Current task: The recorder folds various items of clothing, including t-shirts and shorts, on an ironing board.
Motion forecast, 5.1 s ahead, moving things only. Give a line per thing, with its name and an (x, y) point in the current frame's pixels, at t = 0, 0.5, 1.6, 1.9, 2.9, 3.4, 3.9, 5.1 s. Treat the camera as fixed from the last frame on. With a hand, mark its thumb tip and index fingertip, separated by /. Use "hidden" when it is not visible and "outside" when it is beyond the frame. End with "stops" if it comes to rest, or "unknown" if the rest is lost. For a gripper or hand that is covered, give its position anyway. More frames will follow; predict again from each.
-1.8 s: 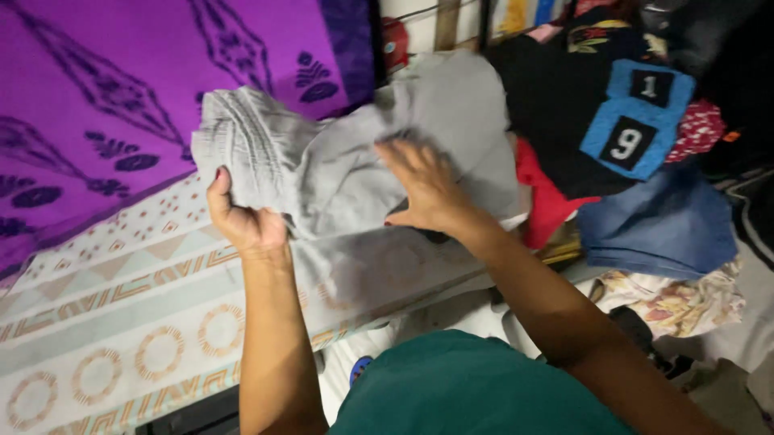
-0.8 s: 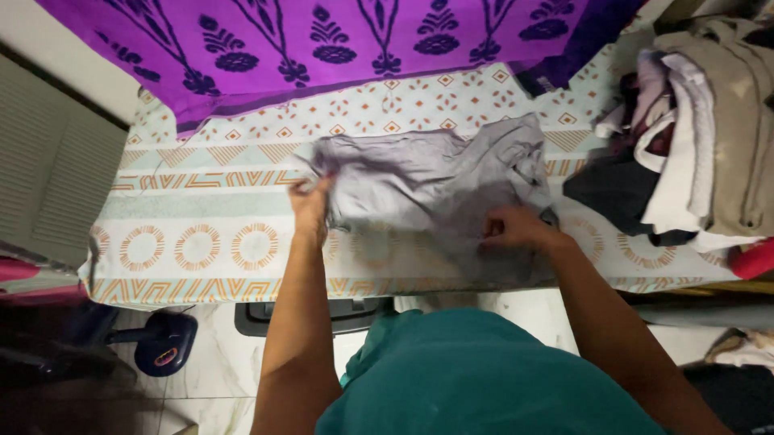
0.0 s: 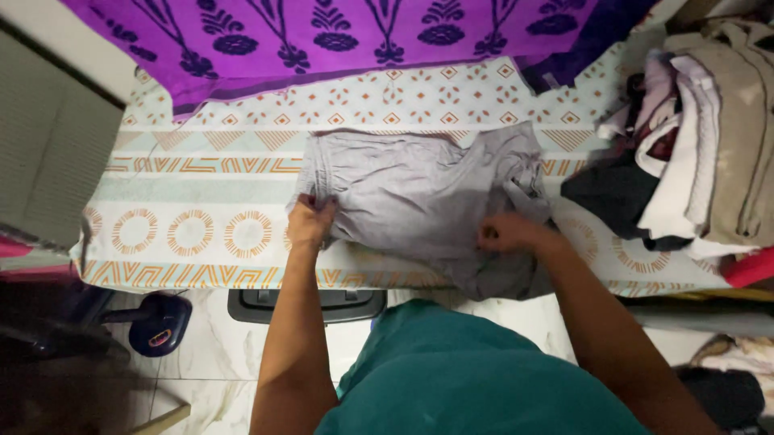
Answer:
grey drawstring shorts: (429, 203) (441, 210) (449, 198) (452, 197) (455, 206) (448, 216) (430, 186) (437, 154)
left hand: (334, 202)/(312, 201) (358, 166)/(342, 158) (356, 189)/(352, 181) (352, 175)/(334, 160) (359, 206)/(355, 186) (359, 195)/(347, 181) (334, 164)/(318, 155) (310, 133)/(299, 121)
right hand: (483, 244)/(485, 239) (473, 174)/(474, 143) (489, 217)/(472, 188) (485, 199)/(481, 178) (521, 223)/(522, 214) (516, 204)/(528, 161) (507, 166)/(513, 138) (548, 141)/(547, 119)

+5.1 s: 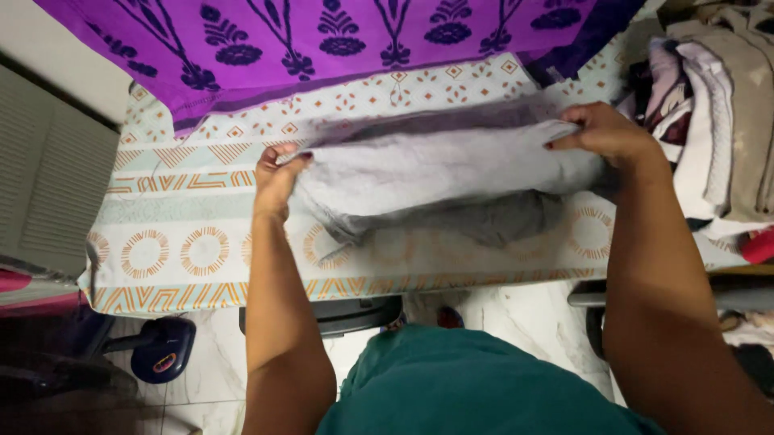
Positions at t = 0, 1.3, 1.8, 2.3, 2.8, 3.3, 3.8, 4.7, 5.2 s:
grey drawstring shorts: (438, 172) (429, 164) (439, 147) (449, 153) (451, 170) (444, 168) (426, 189) (408, 196) (413, 193)
left hand: (307, 161)/(295, 148) (348, 204)/(303, 181) (373, 191)/(322, 148) (380, 187)/(352, 160) (499, 228)/(490, 213) (480, 224)/(479, 205) (479, 187)/(467, 185) (526, 263)/(523, 245) (526, 261)/(526, 251)
right hand: (553, 150)/(551, 126) (514, 198)/(519, 181) (485, 195)/(497, 196) (496, 225)/(493, 221) (565, 211)/(575, 197) (579, 209)/(578, 199) (537, 212)/(542, 205) (499, 155)/(505, 158) (518, 122)/(521, 119)

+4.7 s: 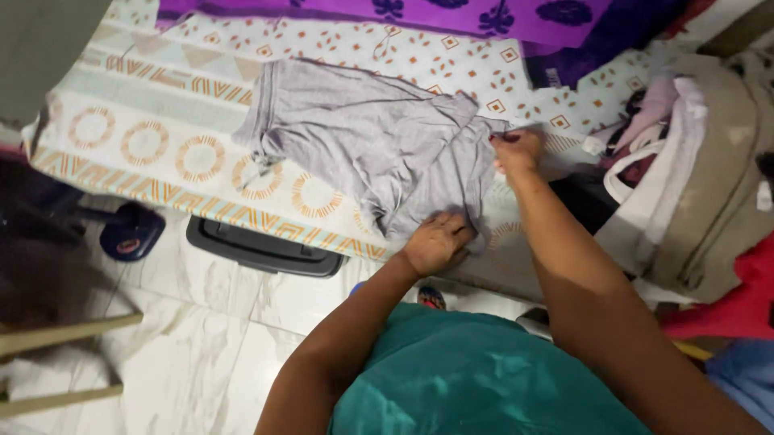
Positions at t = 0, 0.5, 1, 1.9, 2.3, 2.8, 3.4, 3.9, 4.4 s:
grey drawstring shorts: (381, 145) (388, 144) (378, 152) (372, 149) (378, 146) (376, 144) (371, 148) (361, 149) (371, 152)
left hand: (465, 255)/(470, 237) (466, 253)/(470, 244) (413, 206)/(408, 191) (465, 241)/(480, 225) (473, 248)/(483, 238) (404, 238)/(403, 200) (377, 238)/(381, 216) (394, 228)/(388, 213) (340, 184)/(336, 168)
right hand: (491, 137)/(496, 142) (524, 109)/(529, 107) (458, 173)/(476, 143) (475, 135)/(479, 126) (504, 125)/(510, 112) (425, 196)/(426, 182) (431, 235)/(416, 226) (434, 200)/(435, 162) (442, 189)/(452, 157)

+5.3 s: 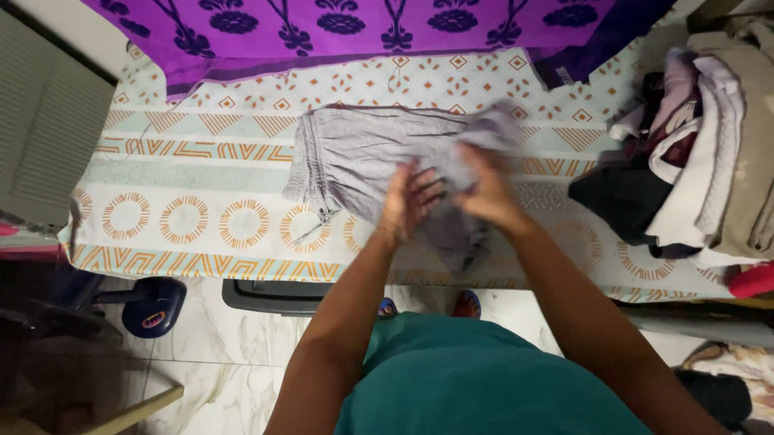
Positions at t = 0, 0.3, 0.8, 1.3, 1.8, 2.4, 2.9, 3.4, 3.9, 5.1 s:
grey drawstring shorts: (399, 167) (393, 167) (408, 183) (406, 190) (410, 188) (406, 185) (407, 178) (428, 186) (407, 192) (400, 200)
left hand: (414, 169)/(424, 159) (424, 187)/(407, 164) (408, 194)/(400, 141) (425, 198)/(437, 149) (416, 232)/(417, 189) (471, 281)/(475, 250) (479, 262)/(470, 253) (437, 236)/(448, 217) (355, 244)/(346, 224) (443, 283)/(445, 279)
right hand: (458, 195)/(461, 148) (448, 222)/(439, 196) (473, 212)/(477, 183) (469, 213)/(484, 190) (483, 169)/(496, 152) (481, 142)/(489, 148) (478, 179)/(487, 155) (458, 140)/(462, 113) (373, 170)/(370, 138) (442, 133)/(440, 126)

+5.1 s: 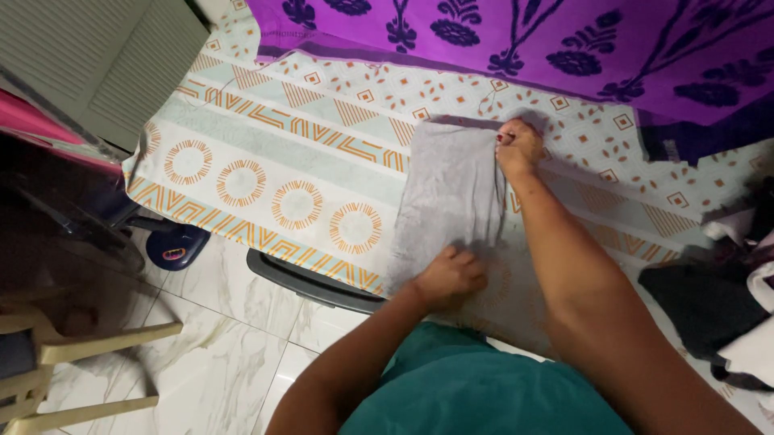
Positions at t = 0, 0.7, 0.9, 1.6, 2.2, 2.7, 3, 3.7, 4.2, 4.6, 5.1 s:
grey drawstring shorts: (447, 199) (458, 181) (458, 181) (458, 181) (496, 215) (748, 349) outside outside outside outside outside
left hand: (471, 289)/(474, 286) (454, 251)/(448, 205) (452, 225)/(457, 187) (440, 209)/(425, 171) (479, 209)/(470, 194) (709, 313)/(709, 292) outside outside outside outside outside
right hand: (502, 144)/(502, 137) (460, 226)/(471, 189) (465, 220)/(475, 183) (459, 217)/(469, 182) (521, 222)/(521, 204) outside outside outside outside outside outside

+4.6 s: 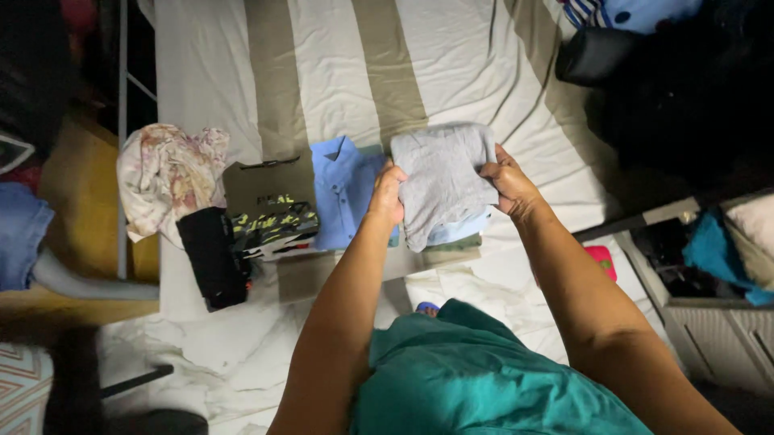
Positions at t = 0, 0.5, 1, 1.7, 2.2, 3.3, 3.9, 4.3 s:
grey drawstring shorts: (444, 179) (444, 201) (444, 201) hidden hidden hidden hidden hidden
left hand: (404, 175)/(410, 160) (414, 207)/(391, 189) (408, 186)/(383, 173) (281, 251)/(242, 247) (147, 357)/(89, 360) outside outside outside
right hand: (479, 174)/(472, 144) (490, 232)/(506, 204) (458, 198)/(456, 176) (339, 223)/(310, 196) (178, 306)/(147, 300) outside outside outside

